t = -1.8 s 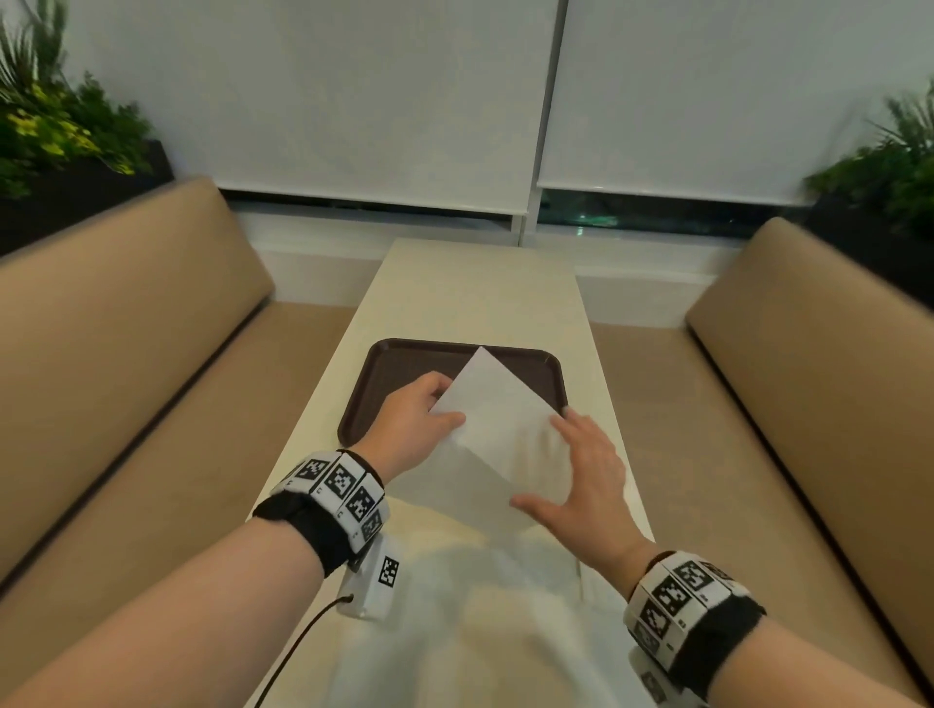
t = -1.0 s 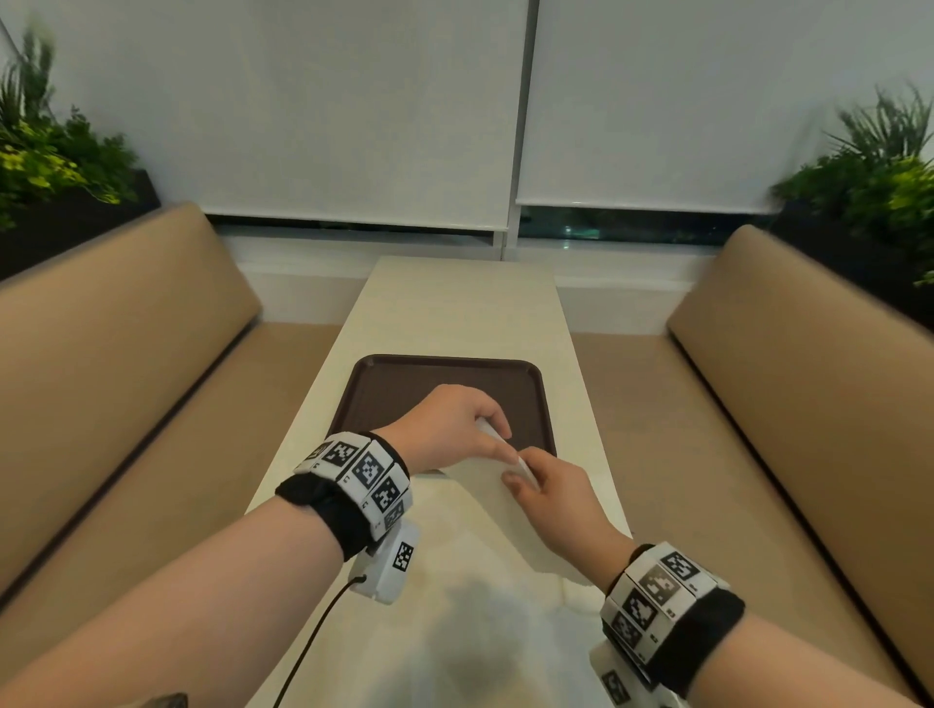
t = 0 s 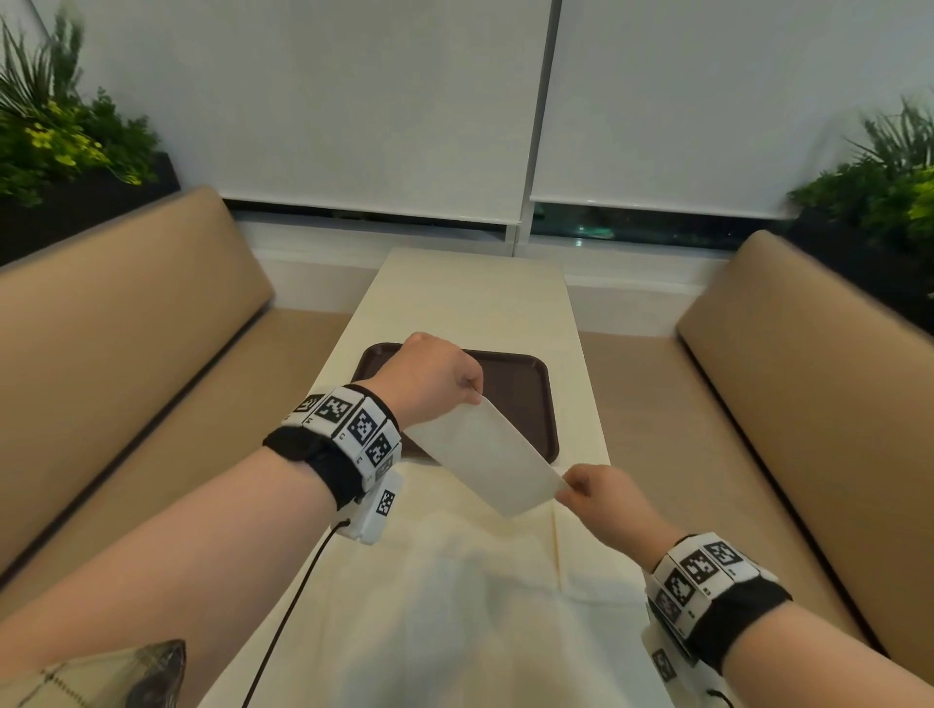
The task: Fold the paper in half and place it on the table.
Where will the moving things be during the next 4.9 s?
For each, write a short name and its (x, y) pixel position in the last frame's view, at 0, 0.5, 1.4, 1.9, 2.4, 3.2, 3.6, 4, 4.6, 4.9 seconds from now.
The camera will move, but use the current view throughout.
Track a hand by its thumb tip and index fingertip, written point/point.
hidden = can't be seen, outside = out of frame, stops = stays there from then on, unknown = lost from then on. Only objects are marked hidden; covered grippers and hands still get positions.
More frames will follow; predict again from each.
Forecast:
white paper sheet: (486, 457) (552, 450) (607, 529) (596, 530) (581, 523) stops
white paper sheet: hidden hidden hidden hidden hidden (433, 625) (427, 633) (426, 616) (446, 466) (426, 422)
left hand: (481, 389)/(477, 393) (521, 375)/(517, 333) (569, 521)/(562, 507) (560, 524)/(556, 516) (504, 473)/(493, 471) (405, 593)/(411, 551) (401, 588)/(403, 577) (412, 532)/(425, 513) (434, 417)/(454, 386) (412, 379)/(430, 343)
right hand: (557, 485)/(560, 495) (583, 441)/(581, 456) (625, 530)/(631, 533) (616, 525)/(623, 530) (568, 535)/(570, 529) (448, 619)/(465, 571) (454, 605)/(468, 570) (483, 536)/(481, 524) (475, 510)/(498, 458) (459, 479)/(483, 421)

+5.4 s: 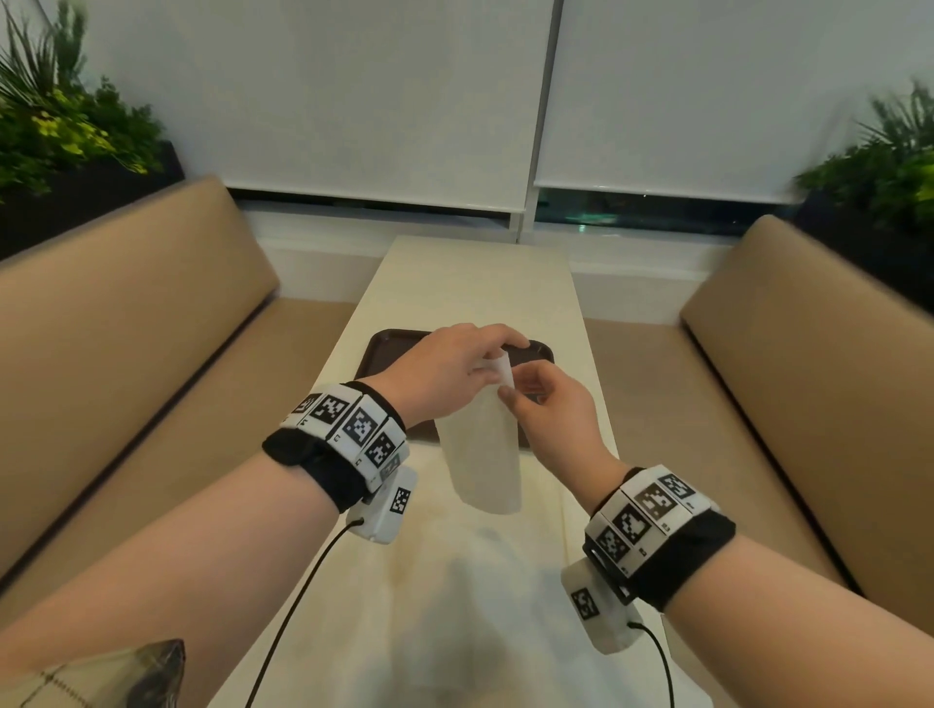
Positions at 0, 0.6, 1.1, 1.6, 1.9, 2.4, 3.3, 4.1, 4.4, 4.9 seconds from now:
white paper sheet: (480, 438) (497, 441) (492, 440) (582, 455) (628, 494) (607, 517) (599, 513) stops
left hand: (501, 366)/(526, 340) (539, 374)/(529, 373) (511, 338)/(506, 338) (560, 378)/(555, 336) (602, 479)/(603, 436) (575, 498)/(581, 495) (571, 496)/(566, 486) (440, 494)/(437, 484) (437, 558)/(437, 520) (432, 559)/(438, 519)
right hand: (502, 384)/(505, 378) (529, 391)/(531, 400) (560, 499)/(555, 495) (607, 435)/(601, 449) (651, 482)/(650, 494) (632, 505)/(635, 512) (622, 503)/(629, 492) (548, 532)/(542, 508) (476, 560)/(477, 517) (467, 575)/(474, 522)

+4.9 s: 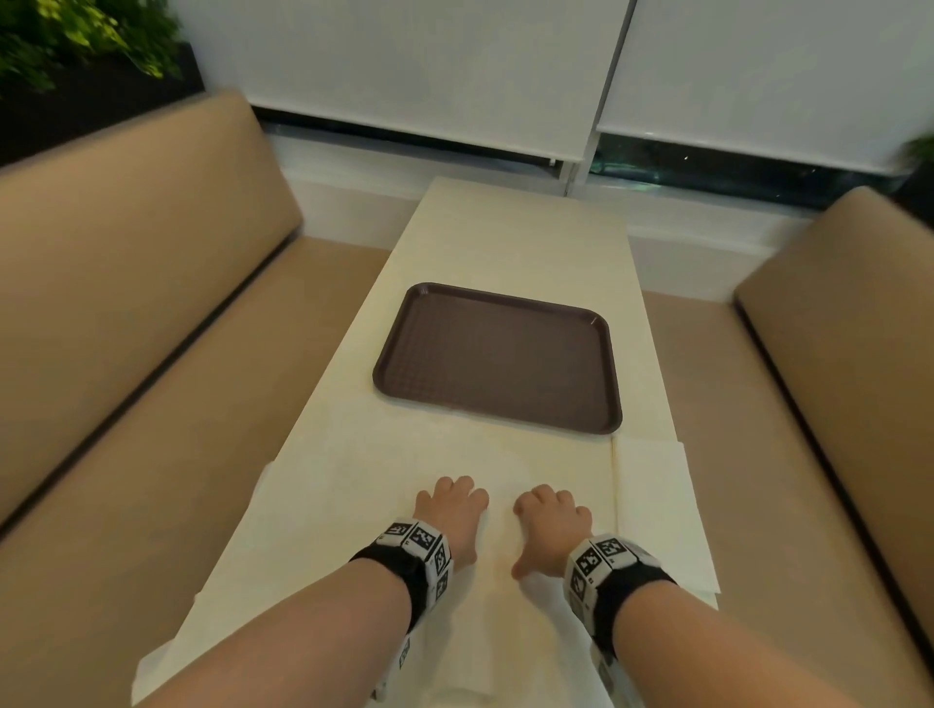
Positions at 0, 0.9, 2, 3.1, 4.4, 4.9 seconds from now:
white paper sheet: (493, 591) (495, 581) (660, 409) (720, 442) (744, 529) (737, 501)
left hand: (471, 546)/(478, 502) (465, 528)/(461, 509) (559, 383)/(509, 283) (561, 360)/(566, 355) (633, 383)/(630, 387) (537, 455)/(536, 445)
right hand: (509, 568)/(517, 508) (539, 520)/(544, 471) (706, 405)/(705, 384) (739, 412)/(757, 404) (657, 444)/(661, 465) (737, 512)/(728, 501)

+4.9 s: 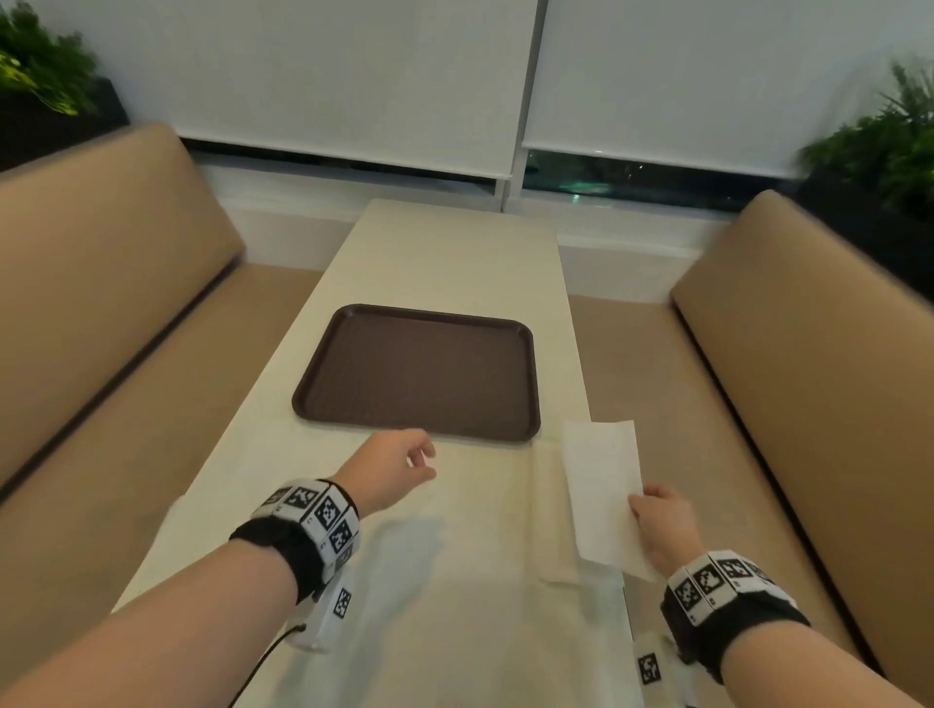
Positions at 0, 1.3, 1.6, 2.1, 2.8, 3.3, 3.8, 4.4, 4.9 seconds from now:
white paper sheet: (606, 496) (546, 498) (536, 572) stops
white paper sheet: hidden hidden hidden (420, 584) (425, 472) (414, 463) (425, 442) (445, 408) (465, 446)
left hand: (435, 468)/(433, 459) (407, 508)/(407, 501) (402, 507)/(404, 500) (389, 548)/(395, 532) (391, 487)/(382, 494) (382, 401)/(382, 400) (365, 404)/(355, 386) (378, 387)/(382, 367) (396, 384)/(399, 385)
right hand: (636, 506)/(630, 496) (598, 513)/(603, 489) (506, 494)/(503, 465) (437, 552)/(459, 511) (487, 442)/(485, 453) (483, 411)/(477, 411) (493, 463)/(486, 438) (534, 415)/(536, 404) (549, 428)/(549, 439)

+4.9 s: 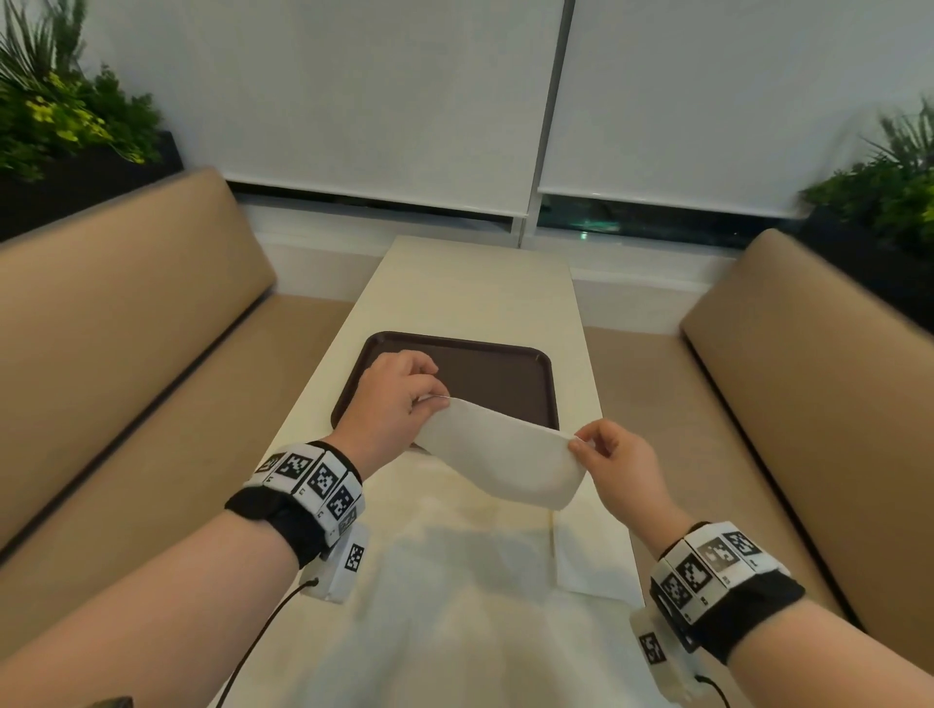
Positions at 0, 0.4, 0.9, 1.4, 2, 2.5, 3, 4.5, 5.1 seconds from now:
white paper sheet: (502, 454) (480, 460) (480, 458) (609, 487) (591, 513) (597, 516) (593, 512) (599, 548) (599, 548)
white paper sheet: hidden hidden hidden hidden hidden hidden hidden (427, 539) (490, 430)
left hand: (440, 399)/(442, 400) (479, 403)/(474, 413) (468, 395)/(467, 403) (482, 415)/(486, 400) (562, 529)/(552, 512) (579, 548)/(558, 534) (580, 546)/(553, 517) (403, 497)/(397, 478) (397, 445)/(384, 411)
right hand: (575, 441)/(575, 450) (497, 442)/(499, 434) (542, 471)/(545, 442) (647, 481)/(637, 480) (627, 521)/(618, 517) (624, 527)/(633, 518) (622, 528)/(622, 533) (465, 499)/(487, 514) (529, 379)/(524, 396)

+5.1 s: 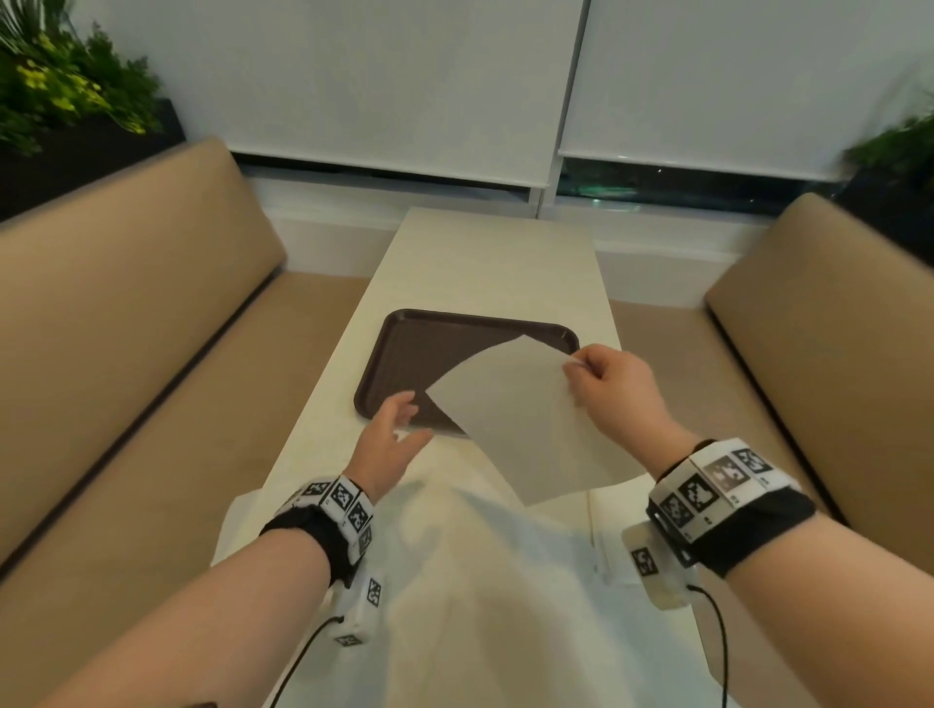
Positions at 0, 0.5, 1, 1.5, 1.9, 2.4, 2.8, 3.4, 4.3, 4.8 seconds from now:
white paper sheet: (533, 416) (550, 418) (552, 421) (570, 436) (569, 418) (565, 421) (561, 429) (544, 467) (645, 507) (633, 517)
left hand: (430, 430)/(413, 394) (463, 383)/(466, 379) (466, 407)/(474, 402) (485, 414)/(474, 387) (475, 384)/(474, 365) (482, 384)/(490, 372) (508, 373)/(516, 379) (531, 392)/(540, 402) (606, 483)/(596, 444) (600, 489)/(588, 461)
right hand: (575, 361)/(570, 379) (651, 340)/(618, 376) (592, 440)/(582, 423) (624, 441)/(602, 422) (640, 420)/(678, 394) (655, 407)/(662, 400) (606, 426)/(614, 386) (591, 478)/(585, 455) (671, 488)/(667, 493) (654, 501)/(662, 497)

